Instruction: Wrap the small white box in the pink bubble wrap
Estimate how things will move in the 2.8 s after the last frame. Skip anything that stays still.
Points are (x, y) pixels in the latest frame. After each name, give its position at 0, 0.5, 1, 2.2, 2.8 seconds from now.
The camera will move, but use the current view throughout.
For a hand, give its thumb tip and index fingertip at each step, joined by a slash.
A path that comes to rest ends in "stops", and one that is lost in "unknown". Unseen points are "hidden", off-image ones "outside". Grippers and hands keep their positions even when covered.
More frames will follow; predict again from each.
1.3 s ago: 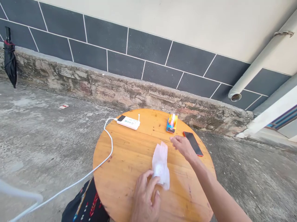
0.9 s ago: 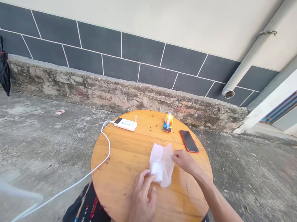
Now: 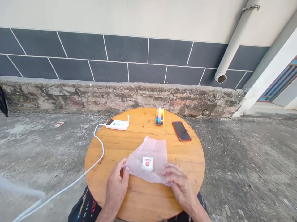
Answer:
pink bubble wrap sheet: (149, 160) (150, 172) (147, 176) (147, 167) (148, 167)
left hand: (127, 166)/(126, 159) (143, 183)/(145, 181) (133, 173)/(138, 164) (135, 169)/(138, 161) (141, 172)/(145, 161)
right hand: (170, 173)/(164, 178) (158, 208)/(154, 212) (157, 182)/(153, 165) (159, 183)/(158, 167) (159, 172)/(153, 163)

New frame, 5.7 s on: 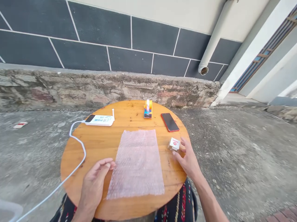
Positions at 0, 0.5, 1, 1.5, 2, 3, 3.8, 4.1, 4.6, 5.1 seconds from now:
pink bubble wrap sheet: (137, 162) (137, 162) (137, 162) (137, 162) (138, 159) (140, 157) (138, 149) stops
small white box: (174, 145) (144, 155) (137, 156) stops
left hand: (110, 163)/(110, 161) (113, 163)/(116, 159) (118, 167)/(123, 163) (119, 167)/(123, 163) (115, 166)/(121, 162) (124, 179)/(131, 178) (129, 157)/(133, 157) (132, 154)/(135, 156) (132, 155)/(132, 159) (131, 156)/(131, 158)
right hand: (177, 151)/(180, 139) (147, 161)/(147, 147) (140, 162)/(139, 149) (142, 163)/(142, 146) (143, 190)/(139, 194) (142, 161)/(136, 144) (153, 162)/(152, 148) (152, 155)/(151, 150) (153, 155)/(155, 147) (154, 155)/(158, 146)

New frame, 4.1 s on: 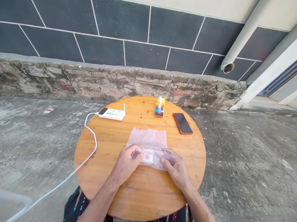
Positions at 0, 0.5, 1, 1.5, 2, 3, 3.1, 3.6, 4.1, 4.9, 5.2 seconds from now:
small white box: (148, 157) (148, 157) (148, 157) (147, 159) (142, 159) (144, 160) (144, 160) (142, 160) (142, 162) (145, 163) (147, 162)
left hand: (142, 154)/(144, 156) (141, 155)/(142, 158) (140, 155)/(140, 158) (141, 155)/(143, 149) (140, 154)/(143, 150) (127, 165)/(128, 166) (130, 160)/(130, 164) (136, 158)/(136, 160) (139, 154)/(139, 155) (143, 168)/(149, 163) (145, 161)/(150, 161)
right hand: (163, 158)/(162, 151) (164, 158)/(166, 149) (165, 157)/(169, 149) (164, 162)/(163, 154) (149, 161)/(142, 159) (150, 161)/(144, 161) (149, 160)/(143, 161) (147, 162)/(142, 161) (147, 162)/(143, 162) (156, 163)/(150, 152) (158, 162)/(150, 152)

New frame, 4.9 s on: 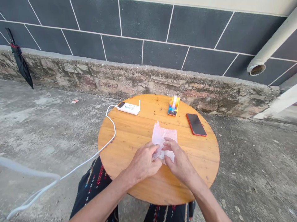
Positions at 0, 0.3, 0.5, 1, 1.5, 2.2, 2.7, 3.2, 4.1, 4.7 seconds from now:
pink bubble wrap sheet: (163, 141) (164, 143) (165, 143) (165, 144) (167, 147) (166, 146) (166, 146) (164, 144) (162, 141) (161, 140)
left hand: (156, 159)/(161, 155) (158, 153)/(162, 154) (159, 153)/(160, 154) (158, 156)/(162, 157) (155, 155)/(161, 157) stops
right hand: (168, 156)/(163, 145) (170, 156)/(164, 146) (171, 155)/(163, 143) (175, 152)/(170, 147) (180, 164)/(180, 161) (173, 156)/(172, 163) (169, 154)/(173, 160) (168, 151)/(168, 155) (163, 150)/(161, 146) (165, 154)/(160, 145)

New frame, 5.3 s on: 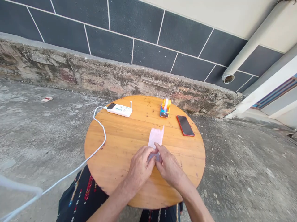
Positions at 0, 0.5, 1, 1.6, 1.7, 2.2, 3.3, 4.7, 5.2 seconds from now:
pink bubble wrap sheet: (156, 143) (156, 145) (157, 144) (156, 145) (156, 145) (157, 145) (155, 152) (152, 154) (152, 152)
left hand: (153, 157)/(157, 155) (152, 157)/(157, 161) (151, 157)/(156, 161) (152, 157)/(156, 159) (152, 157)/(156, 160) (152, 156)/(157, 160) (153, 163)/(158, 161) (149, 172)/(159, 161) (150, 165)/(156, 159)
right hand: (159, 160)/(154, 144) (166, 152)/(160, 144) (166, 145)/(160, 146) (158, 143)/(154, 147) (158, 144)/(153, 147) (162, 147)/(158, 147) (160, 170)/(156, 150) (156, 157)/(151, 155) (157, 151)/(149, 152)

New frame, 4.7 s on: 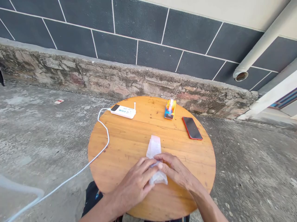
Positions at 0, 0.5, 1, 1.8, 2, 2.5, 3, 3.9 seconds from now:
pink bubble wrap sheet: (155, 160) (155, 158) (155, 157) (153, 156) (153, 156) (153, 152) (154, 151) (151, 162)
small white box: (157, 175) (158, 168) (157, 162) (156, 159) (155, 158) (154, 155) (154, 153) (151, 163)
left hand: (152, 180)/(163, 168) (153, 172)/(159, 166) (154, 167)/(158, 161) (152, 161)/(157, 153) (152, 156)/(156, 152) (147, 148)/(149, 143) (152, 155)/(152, 147) (150, 168)/(150, 155)
right hand: (159, 164)/(154, 160) (160, 158)/(152, 157) (157, 172)/(154, 157) (154, 169)/(150, 157) (155, 165)/(155, 153) (155, 150)/(155, 152) (153, 147)/(155, 151) (160, 150)/(157, 152)

